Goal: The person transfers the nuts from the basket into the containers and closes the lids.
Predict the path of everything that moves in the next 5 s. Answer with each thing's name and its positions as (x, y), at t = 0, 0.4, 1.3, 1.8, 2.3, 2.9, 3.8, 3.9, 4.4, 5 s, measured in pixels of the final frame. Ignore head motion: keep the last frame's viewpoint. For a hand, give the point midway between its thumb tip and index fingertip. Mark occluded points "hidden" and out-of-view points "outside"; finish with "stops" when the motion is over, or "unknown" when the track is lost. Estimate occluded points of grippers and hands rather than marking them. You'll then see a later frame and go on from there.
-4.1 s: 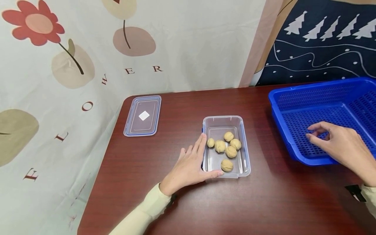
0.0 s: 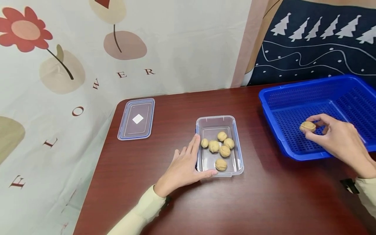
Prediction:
walnut: (308, 127) (302, 126) (271, 126) (255, 130) (238, 136) (226, 140) (222, 131) stops
left hand: (203, 153) (202, 153) (202, 153) (202, 153) (202, 153) (203, 153) (202, 152) (202, 152) (194, 148) (163, 128)
right hand: (305, 128) (298, 126) (266, 128) (250, 131) (232, 137) (220, 142) (226, 153) stops

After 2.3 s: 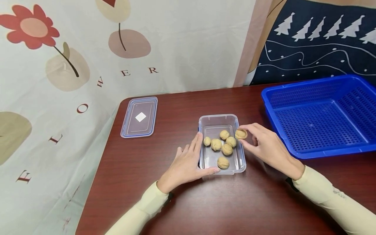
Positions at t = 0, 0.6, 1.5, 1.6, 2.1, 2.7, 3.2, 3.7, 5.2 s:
walnut: (241, 134) (229, 138) (225, 129) stops
clear plastic lid with blue rim: (140, 117) (140, 117) (140, 117) (140, 117) (140, 117) (140, 117) (140, 117) (141, 117) (141, 126)
left hand: (205, 151) (205, 150) (205, 150) (205, 150) (196, 146) (166, 126) (141, 116) (126, 114) (121, 125)
right hand: (235, 135) (222, 140) (229, 151) stops

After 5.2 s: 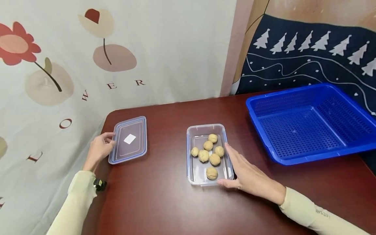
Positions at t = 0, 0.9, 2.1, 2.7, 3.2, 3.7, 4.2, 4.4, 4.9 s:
clear plastic lid with blue rim: (129, 139) (139, 145) (159, 142) (176, 144) (189, 143) (196, 144) (201, 144) (204, 139) (206, 130)
left hand: (108, 138) (114, 142) (134, 138) (151, 137) (164, 137) (171, 137) (175, 133) stops
right hand: (216, 161) (217, 162) (223, 151) (223, 147) (217, 143) (216, 138) (216, 139) (222, 133) (226, 134)

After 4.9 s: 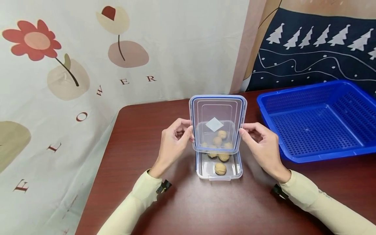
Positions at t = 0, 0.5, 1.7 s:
clear plastic lid with blue rim: (216, 125) (218, 132) (217, 148)
left hand: (188, 126) (188, 132) (193, 145)
right hand: (236, 130) (238, 134) (232, 148)

